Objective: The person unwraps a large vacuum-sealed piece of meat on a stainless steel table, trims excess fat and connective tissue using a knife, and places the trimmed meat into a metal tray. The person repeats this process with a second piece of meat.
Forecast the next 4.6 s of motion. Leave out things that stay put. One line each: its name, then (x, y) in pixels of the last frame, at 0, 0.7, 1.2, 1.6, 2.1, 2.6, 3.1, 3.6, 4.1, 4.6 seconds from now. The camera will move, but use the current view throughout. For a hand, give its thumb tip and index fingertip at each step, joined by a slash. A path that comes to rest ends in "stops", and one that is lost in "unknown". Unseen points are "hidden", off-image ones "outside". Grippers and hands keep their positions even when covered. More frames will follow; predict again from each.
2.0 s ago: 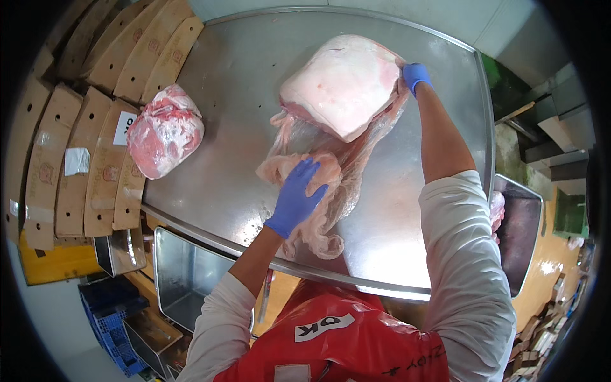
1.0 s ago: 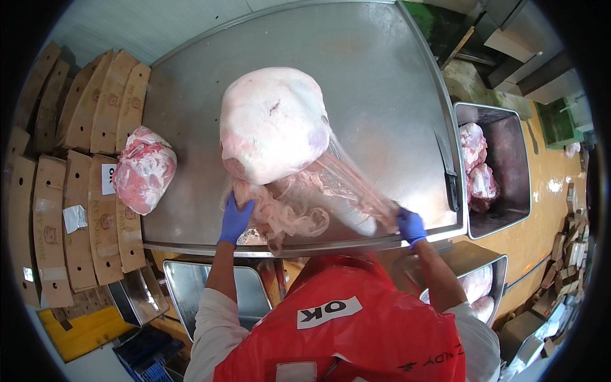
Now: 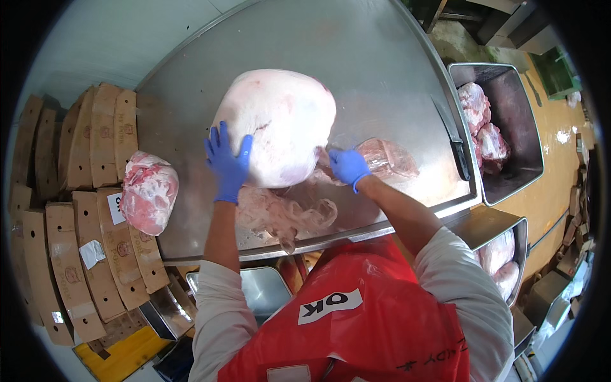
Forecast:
large pork leg with pale skin: (274, 127) (297, 139) (315, 127) (340, 134) (389, 148) (406, 169) (365, 167) (316, 160) (304, 168) (320, 165)
crumpled pinkish plastic wrap: (301, 199) (309, 208) (301, 207) (258, 203) (262, 193) (274, 187) (274, 211) (266, 188) (253, 204) (250, 202)
left hand: (251, 141)/(221, 124) (256, 191)/(280, 177) (250, 166)/(283, 166) (306, 122)/(330, 120) (388, 105)/(384, 89) (356, 133)/(363, 136) (323, 125)/(328, 130) (334, 119)/(345, 119) (325, 138)/(335, 130) (328, 171)/(313, 150)
right hand: (330, 157)/(333, 160) (333, 195)/(338, 203) (324, 198)/(327, 202) (351, 128)/(353, 145) (402, 80)/(399, 90) (453, 173)/(463, 163) (414, 152)/(394, 142) (355, 168)/(361, 144) (339, 169)/(343, 148) (351, 161)/(356, 150)

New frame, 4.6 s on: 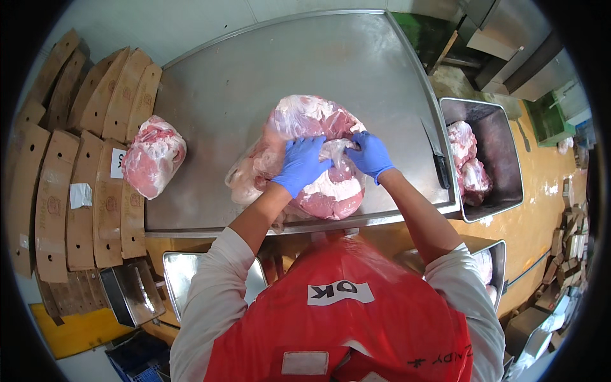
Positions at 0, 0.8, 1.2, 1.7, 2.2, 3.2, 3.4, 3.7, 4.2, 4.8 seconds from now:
large pork leg with pale skin: (320, 156) (315, 158) (316, 158) (320, 164) (329, 167) (331, 157) (328, 157) (322, 158) (321, 157) (319, 153)
crumpled pinkish plastic wrap: (256, 172) (255, 177) (254, 174) (265, 176) (265, 180) (267, 170) (267, 168) (263, 168) (262, 166) (266, 160)
left hand: (328, 154)/(318, 136) (313, 159)/(305, 147) (316, 142)/(309, 126) (349, 193)/(325, 154) (353, 188)/(332, 149) (358, 185)/(353, 178) (354, 186)/(349, 178) (347, 194)/(343, 182) (347, 190)/(343, 172) (287, 180)/(290, 169)
right hand: (347, 152)/(352, 145) (332, 129)/(327, 136) (326, 135)/(324, 145) (341, 124)/(348, 133) (359, 136)/(365, 146) (359, 142)/(367, 152) (351, 142)/(360, 152) (346, 148)/(354, 156) (343, 142)/(352, 153) (335, 151)/(326, 134)

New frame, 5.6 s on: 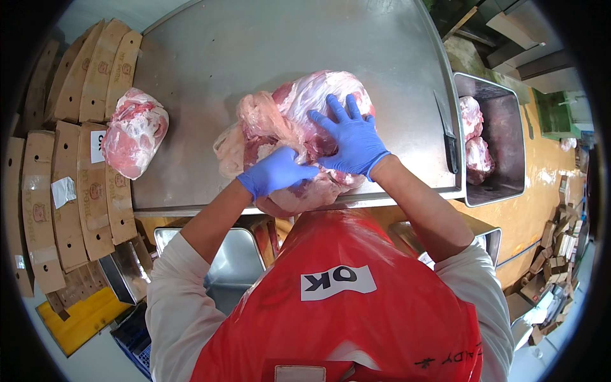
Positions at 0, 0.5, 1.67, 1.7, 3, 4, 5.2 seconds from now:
large pork leg with pale skin: (310, 138) (314, 139) (313, 151) (313, 151) (321, 125) (333, 102) (316, 121)
crumpled pinkish plastic wrap: (256, 134) (258, 139) (254, 131) (256, 130) (248, 137) (272, 152) (235, 141)
black-handled knife: (448, 136) (448, 136) (439, 149) (432, 153) (368, 172) (373, 135) (365, 128)
left hand: (318, 170)/(304, 173) (309, 168)/(310, 176) (239, 131)/(237, 122) (240, 129)/(239, 121) (253, 132)/(255, 139) (289, 71)/(282, 68) (305, 133)/(296, 149)
right hand: (323, 161)/(313, 114) (328, 155)/(314, 114) (444, 184)/(447, 174) (442, 192)/(445, 181) (405, 195)/(398, 169) (402, 143)/(403, 138) (409, 148)/(416, 129)

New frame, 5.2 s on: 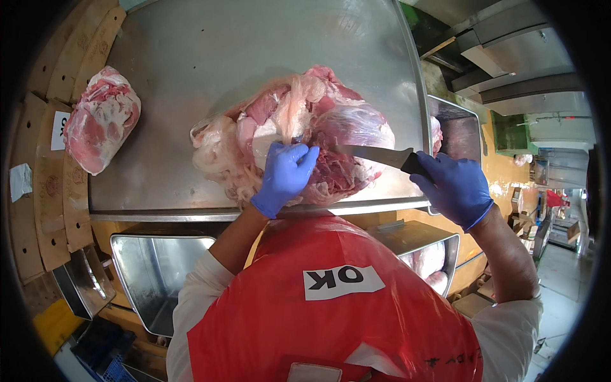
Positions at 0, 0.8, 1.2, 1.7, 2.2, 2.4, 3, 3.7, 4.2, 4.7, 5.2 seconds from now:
large pork leg with pale skin: (320, 137) (313, 137) (316, 137) (312, 142) (323, 134) (323, 132) (344, 136) stops
crumpled pinkish plastic wrap: (237, 148) (230, 152) (232, 146) (232, 152) (252, 163) (234, 156) (236, 154) (235, 153) (235, 151) (239, 152) (255, 164)
black-handled knife: (387, 158) (373, 152) (353, 138) (351, 169) (361, 177) (368, 175) (381, 172) (380, 174) (376, 175) (373, 177) (370, 176)
left hand: (316, 150)/(303, 164) (259, 129)/(253, 114) (259, 126)/(252, 112) (247, 120)/(243, 114) (262, 135)/(252, 112) (312, 150)/(308, 131) (344, 169)/(334, 173) (330, 183)/(320, 177) (332, 152)/(332, 160) (309, 148)/(310, 151) (236, 127)/(239, 140)
right hand: (419, 179)/(425, 163) (407, 167)/(421, 159) (385, 149)/(399, 135) (371, 189)/(380, 173) (377, 205)/(387, 204) (388, 203)/(398, 203) (393, 198)/(400, 201) (396, 203)/(400, 206) (390, 201)/(394, 204) (387, 202)/(391, 204) (384, 204)/(388, 207)

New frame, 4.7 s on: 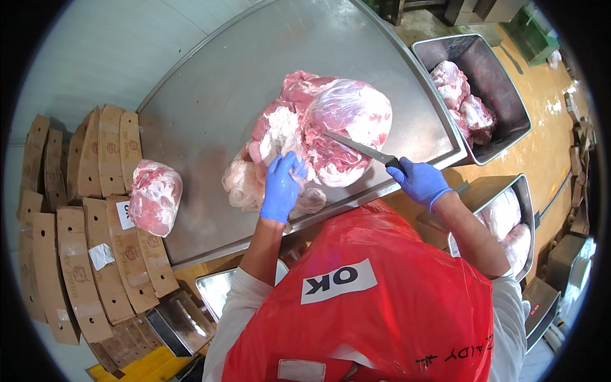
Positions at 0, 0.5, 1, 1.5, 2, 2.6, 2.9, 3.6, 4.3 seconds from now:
large pork leg with pale skin: (323, 129) (323, 129) (323, 129) (323, 129) (330, 115) (330, 114) (327, 113) (322, 113) (323, 115)
black-handled knife: (368, 152) (364, 153) (365, 152) (346, 162) (321, 150) (354, 148) (359, 151) stops
left hand: (291, 156)/(292, 158) (214, 170)/(222, 177) (295, 164)/(287, 158) (297, 156)/(295, 155) (283, 115)/(274, 101) (280, 126)/(270, 113) (278, 129)/(267, 115) (276, 135)/(261, 122) (310, 137)/(257, 123)
right hand: (390, 170)/(404, 170) (387, 173)/(402, 174) (388, 172)/(405, 172) (375, 174)/(388, 165) (352, 152)/(361, 148) (377, 158)/(389, 144) (381, 163)/(392, 153) (379, 162)/(386, 152) (378, 162)/(383, 151)

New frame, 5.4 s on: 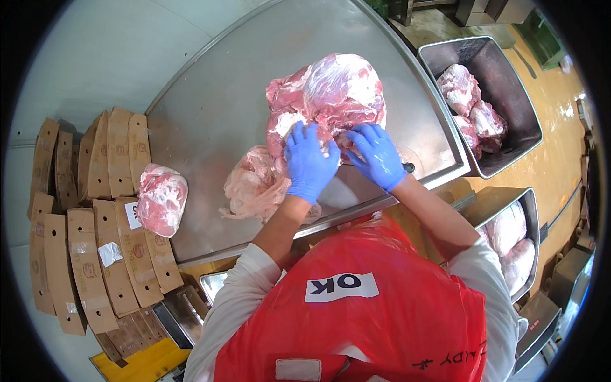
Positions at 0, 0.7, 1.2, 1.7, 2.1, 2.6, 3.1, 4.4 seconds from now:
large pork leg with pale skin: (327, 110) (325, 113) (324, 115) (323, 114) (329, 118) (332, 121) (332, 125) (340, 119)
black-handled knife: (405, 167) (405, 167) (405, 167) (405, 167) (405, 167) (405, 167) hidden (403, 182)
left hand: (332, 146)/(316, 127) (323, 152)/(307, 133) (325, 150)/(307, 132) (321, 144)/(313, 130) (328, 129)/(327, 118) (342, 128)/(331, 119) (336, 132)/(330, 125) (338, 114)/(337, 116)
right hand: (351, 154)/(351, 140) (341, 138)/(343, 134) (324, 113)/(327, 108) (334, 131)/(334, 127) (349, 149)/(350, 144) (345, 153)/(346, 149) (350, 130)/(352, 131) (427, 198)/(429, 189)

